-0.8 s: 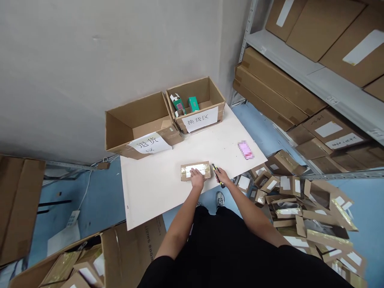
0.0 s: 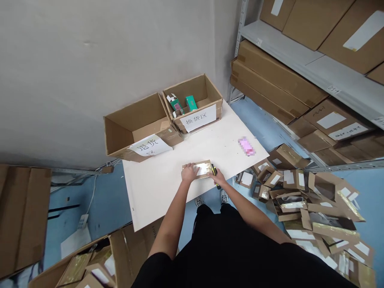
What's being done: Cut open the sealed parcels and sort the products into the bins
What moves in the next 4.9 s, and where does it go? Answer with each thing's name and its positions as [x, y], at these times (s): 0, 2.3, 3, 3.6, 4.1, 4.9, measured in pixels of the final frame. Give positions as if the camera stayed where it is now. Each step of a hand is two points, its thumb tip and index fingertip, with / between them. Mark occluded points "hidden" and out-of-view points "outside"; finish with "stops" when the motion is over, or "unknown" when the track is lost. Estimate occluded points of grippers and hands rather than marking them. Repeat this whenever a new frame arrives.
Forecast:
small cardboard parcel: [197, 170] [165, 185] [180, 178] [183, 174] stops
black and yellow utility knife: [215, 174] hidden [199, 176] [201, 171] [206, 176] [189, 156]
left hand: [199, 170]/[195, 166] [170, 195]/[161, 182] [189, 184]/[178, 178] [186, 180]/[181, 173] [187, 180]/[182, 173] [177, 186]/[180, 176]

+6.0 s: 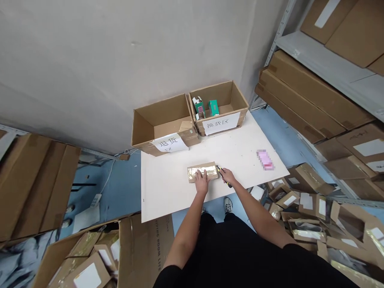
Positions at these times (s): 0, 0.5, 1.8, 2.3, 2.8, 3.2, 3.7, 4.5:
small cardboard parcel: [202, 172] [202, 172] [189, 174] [186, 176] stops
black and yellow utility knife: [224, 176] [233, 180] [241, 171] stops
left hand: [209, 178]/[205, 170] [207, 177]/[204, 170] [187, 178]/[182, 173] [181, 177]/[182, 175] [182, 177]/[184, 176] [175, 181]/[179, 175] [181, 195]/[183, 191] [183, 195]/[184, 195]
right hand: [219, 170]/[222, 175] [228, 174]/[229, 178] [194, 168]/[195, 168] [185, 172]/[191, 166] unknown

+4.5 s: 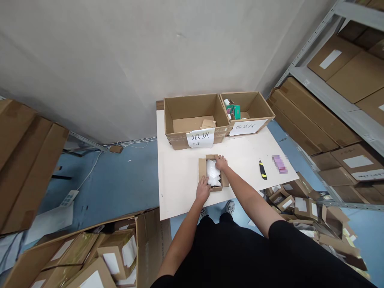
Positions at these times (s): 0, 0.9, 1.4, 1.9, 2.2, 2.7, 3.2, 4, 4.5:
left hand: [211, 189]/[211, 189] [210, 174]/[212, 169] [207, 164]/[210, 157] [206, 167]/[210, 156] [209, 168]/[210, 158] [210, 180]/[209, 168] stops
right hand: [217, 164]/[215, 155] [218, 167]/[213, 157] [213, 174]/[209, 166] [216, 172]/[213, 165] [213, 170]/[214, 162] [211, 175]/[211, 162] [212, 173]/[210, 162] [215, 177]/[214, 163] [213, 178]/[213, 162]

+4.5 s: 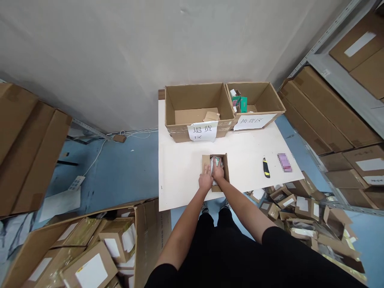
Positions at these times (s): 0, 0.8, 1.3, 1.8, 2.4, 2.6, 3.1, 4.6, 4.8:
small cardboard parcel: [215, 172] [203, 169] [195, 166] [199, 165] [196, 167] stops
green product carton: [217, 162] [225, 157] [231, 164] [235, 166] [231, 163] [230, 161] [239, 164] [243, 155] [242, 158]
white padding wrap: [212, 168] [210, 155] [217, 164] [214, 162] [209, 163] [210, 167] stops
left hand: [210, 177]/[210, 165] [197, 173]/[195, 161] [191, 172]/[187, 164] [197, 165]/[192, 156] [219, 173]/[218, 164] [222, 174]/[223, 164] [241, 169]/[236, 157] [241, 161]/[236, 152] [243, 162]/[237, 152]
right hand: [213, 174]/[214, 157] [220, 158]/[228, 141] [230, 164]/[236, 153] [232, 159]/[230, 155] unknown

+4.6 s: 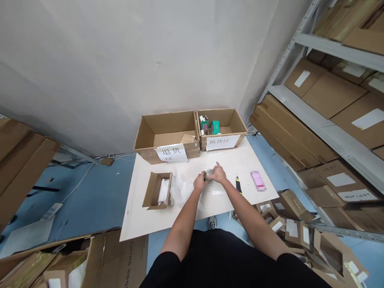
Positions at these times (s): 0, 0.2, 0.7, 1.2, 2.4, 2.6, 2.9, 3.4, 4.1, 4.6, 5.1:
pale green bottle: hidden [210, 170] [212, 165] [216, 155] [221, 155] [220, 156] [212, 161] [208, 166] [206, 167] [207, 176] hidden
left hand: [209, 183]/[206, 173] [211, 184]/[206, 173] [218, 165]/[210, 150] [222, 153]/[207, 132] [227, 151]/[213, 129] [222, 143]/[217, 133] [217, 147]/[215, 145] [207, 156]/[206, 154] [201, 158]/[200, 156] [209, 177]/[209, 173] [205, 175]/[202, 173]
right hand: [208, 177]/[211, 172] [211, 171]/[215, 164] [212, 156]/[217, 152] [210, 168]/[220, 147] [219, 169]/[230, 147] [217, 169]/[228, 147] [212, 173]/[219, 153] [211, 177]/[211, 172] [213, 171]/[211, 178] [212, 172]/[210, 179] [208, 177]/[208, 175]

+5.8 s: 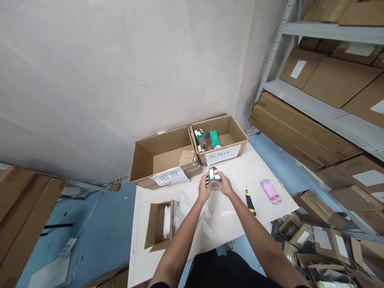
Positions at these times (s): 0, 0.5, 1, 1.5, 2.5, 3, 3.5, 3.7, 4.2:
small cardboard parcel: [160, 225] [160, 225] [160, 225] [160, 225] [160, 225] [162, 225] [171, 223] [174, 222] [180, 218]
green product carton: [214, 178] [212, 138] [209, 141] stops
white padding wrap: [191, 214] [191, 214] [191, 214] [194, 211] [202, 218] [184, 195] [180, 209] [178, 214] [181, 214]
small clear plastic scrap: [227, 213] [227, 213] [227, 213] [227, 213] [227, 213] [227, 213] [220, 219] [217, 221] [210, 227]
left hand: [212, 180]/[209, 172] [208, 141]/[205, 131] [192, 169]/[190, 159] [203, 233]/[192, 211] [206, 223]/[210, 217] [168, 234]/[168, 221] [177, 246]/[172, 226] [179, 244]/[177, 227] [184, 241]/[184, 233]

